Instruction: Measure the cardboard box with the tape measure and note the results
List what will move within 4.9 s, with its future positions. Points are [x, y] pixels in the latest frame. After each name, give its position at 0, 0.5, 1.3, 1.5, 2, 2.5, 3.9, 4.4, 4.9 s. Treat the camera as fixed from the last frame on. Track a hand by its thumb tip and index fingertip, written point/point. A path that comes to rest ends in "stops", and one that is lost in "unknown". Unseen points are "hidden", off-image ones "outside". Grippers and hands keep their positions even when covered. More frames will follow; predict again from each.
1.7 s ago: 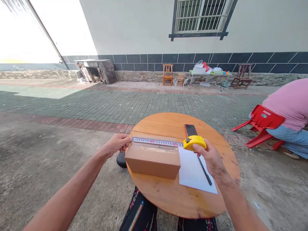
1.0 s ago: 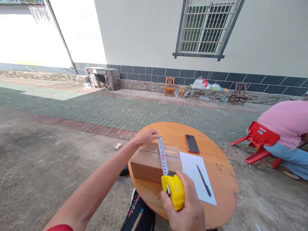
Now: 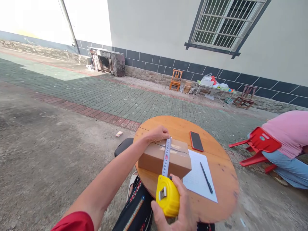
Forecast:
brown cardboard box: [164, 158] [164, 158] [167, 149] [167, 139] [164, 140] stops
yellow tape measure: [168, 196] [190, 204] [194, 209] [197, 208] [195, 202] [185, 196] [178, 165] [185, 164] [168, 132]
left hand: [169, 138]/[166, 140] [176, 146]/[175, 148] [168, 140]/[172, 139] [171, 125]/[168, 127] [185, 183]/[175, 190] [164, 143]/[159, 144] [164, 125]/[160, 126] [167, 138]/[167, 141] [147, 155]/[148, 150]
right hand: [160, 197]/[174, 178] [187, 205]/[199, 187] [191, 213]/[199, 194] [195, 212]/[203, 195] [192, 208]/[198, 193] [184, 201]/[189, 185] [175, 167]/[181, 155] [186, 170]/[188, 156] [170, 138]/[164, 128]

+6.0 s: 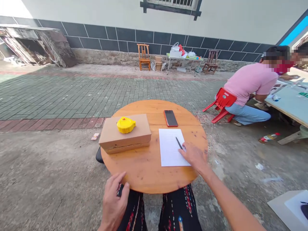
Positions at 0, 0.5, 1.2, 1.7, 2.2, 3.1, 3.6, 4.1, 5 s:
black pen: [180, 144] [201, 160] [186, 166] [179, 164] [177, 163] [176, 164] [178, 163] [177, 163] [180, 163]
left hand: [126, 183]/[126, 173] [160, 178]/[162, 161] [161, 174]/[167, 169] [161, 173]/[165, 167] stops
right hand: [183, 148]/[183, 148] [200, 157]/[192, 154] [177, 164]/[175, 163] [170, 162]/[168, 164] [169, 163]/[167, 165] [167, 162]/[166, 166] [169, 162]/[167, 164] [168, 162]/[167, 166] [171, 161]/[169, 164]

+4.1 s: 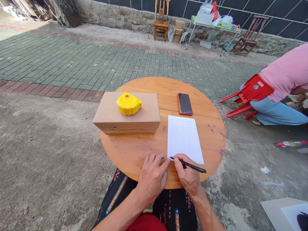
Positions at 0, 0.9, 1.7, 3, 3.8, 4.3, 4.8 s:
black pen: [189, 165] [193, 165] [190, 164] [193, 165] stops

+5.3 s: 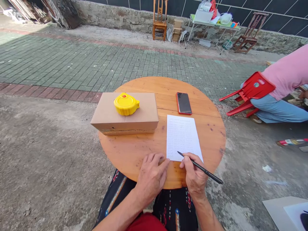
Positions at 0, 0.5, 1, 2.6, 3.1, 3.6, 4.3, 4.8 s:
brown cardboard box: [126, 114] [126, 114] [126, 114] [126, 114] [118, 117] [126, 125] [137, 148] [137, 146]
yellow tape measure: [126, 104] [126, 104] [126, 104] [126, 104] [121, 103] [193, 146] [215, 169] [224, 198]
black pen: [200, 168] [186, 143] [191, 143] stops
left hand: [163, 167]/[170, 161] [163, 167]/[170, 161] [163, 167]/[170, 160] [107, 173]/[92, 163] [94, 130]/[85, 117] [97, 136]/[95, 121] [107, 172]/[95, 152] unknown
right hand: [186, 157]/[183, 156] [188, 140]/[179, 134] [200, 155]/[197, 146] unknown

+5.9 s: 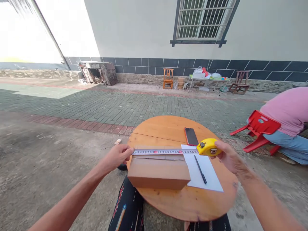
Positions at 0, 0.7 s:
yellow tape measure: [209, 148] [212, 153]
right hand: [215, 141]/[207, 144] [217, 150]/[206, 149]

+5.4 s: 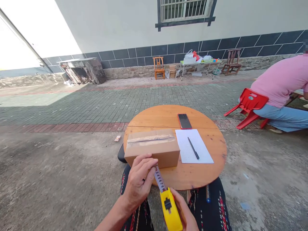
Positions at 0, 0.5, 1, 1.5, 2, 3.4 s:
yellow tape measure: [170, 209] [159, 137] [154, 144] [152, 150] [149, 151] [144, 167]
left hand: [152, 168]/[159, 162] [153, 116]/[155, 116] [153, 110]/[155, 111] [153, 117]/[155, 119] [157, 115]/[155, 117] [140, 146]/[143, 145]
right hand: [166, 223]/[167, 191] [154, 137]/[156, 132] [151, 141]/[152, 143] [151, 146]/[149, 151] [144, 151]/[149, 149] [137, 182]/[146, 156]

